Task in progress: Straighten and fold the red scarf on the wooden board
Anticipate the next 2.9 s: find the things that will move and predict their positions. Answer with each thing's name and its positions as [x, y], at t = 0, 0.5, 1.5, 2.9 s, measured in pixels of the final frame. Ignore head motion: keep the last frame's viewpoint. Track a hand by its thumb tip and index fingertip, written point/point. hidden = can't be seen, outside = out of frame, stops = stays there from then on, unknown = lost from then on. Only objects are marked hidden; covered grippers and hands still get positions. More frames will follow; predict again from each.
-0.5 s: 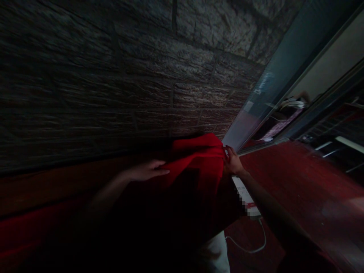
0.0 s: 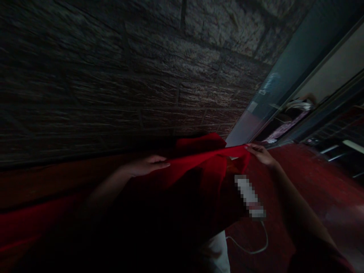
long red fringed scarf: [131, 196] [135, 199] [117, 205] [111, 214]
left hand: [169, 163]/[168, 161] [172, 171]/[169, 176] [89, 197]/[92, 195] [17, 245]/[34, 222]
right hand: [246, 148]/[243, 148] [233, 154]/[232, 155] unknown

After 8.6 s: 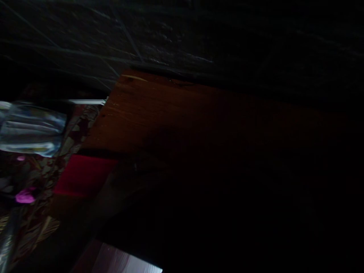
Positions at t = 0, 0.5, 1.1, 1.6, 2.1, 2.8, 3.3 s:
long red fringed scarf: [199, 186] [202, 187] [208, 186] [199, 191] [201, 186] [200, 181] [194, 177]
left hand: [155, 179]/[168, 174] [158, 173]/[169, 172] [161, 170]/[167, 162] [138, 174]/[141, 172] [137, 167]/[143, 164] [68, 170]/[65, 163] [58, 169]/[60, 168]

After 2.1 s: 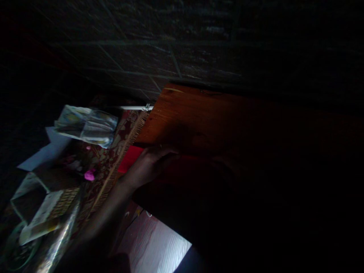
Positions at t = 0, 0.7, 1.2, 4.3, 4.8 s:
long red fringed scarf: [227, 178] [226, 175] [219, 173] [258, 181] [291, 214]
left hand: [177, 157]/[180, 156] [131, 155]/[127, 150] [121, 154]/[119, 155] unknown

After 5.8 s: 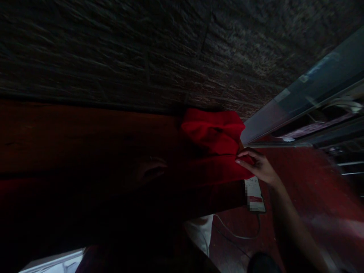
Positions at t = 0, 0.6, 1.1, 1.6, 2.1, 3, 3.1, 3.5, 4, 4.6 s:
long red fringed scarf: [122, 186] [136, 184] [135, 184] [129, 184] [131, 185] [136, 182] [136, 182] [135, 183] [140, 183] [158, 175]
left hand: [163, 171]/[169, 167] [183, 167]/[182, 164] [184, 166]/[185, 165] [182, 162]/[181, 163] [182, 165]/[184, 163] [178, 163]/[181, 163] [179, 165]/[180, 162] [180, 163]/[180, 167] [201, 160]/[201, 160] [209, 159]/[205, 162]
right hand: [238, 161]/[237, 157] [246, 154]/[244, 155] [240, 157]/[238, 153] [225, 154]/[222, 154] [220, 160]/[216, 160] [219, 155]/[221, 156] [220, 156]/[221, 155] [224, 156]/[227, 152] [243, 160]/[241, 157] [254, 162]/[251, 165]

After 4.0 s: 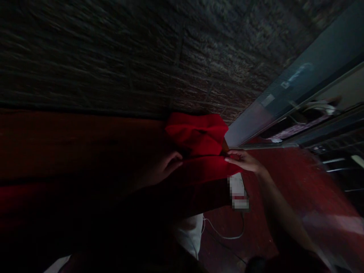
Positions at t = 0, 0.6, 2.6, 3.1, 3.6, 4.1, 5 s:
long red fringed scarf: [119, 188] [138, 179] [119, 166] [55, 187] [81, 176] [65, 188] [101, 184]
left hand: [182, 162]/[183, 162] [191, 160]/[188, 163] unknown
right hand: [225, 160]/[224, 158] [235, 161]/[234, 165] [220, 144]/[225, 155] [204, 163]/[207, 160] [201, 157]/[206, 165] [203, 170]/[204, 164] [207, 176]/[207, 174]

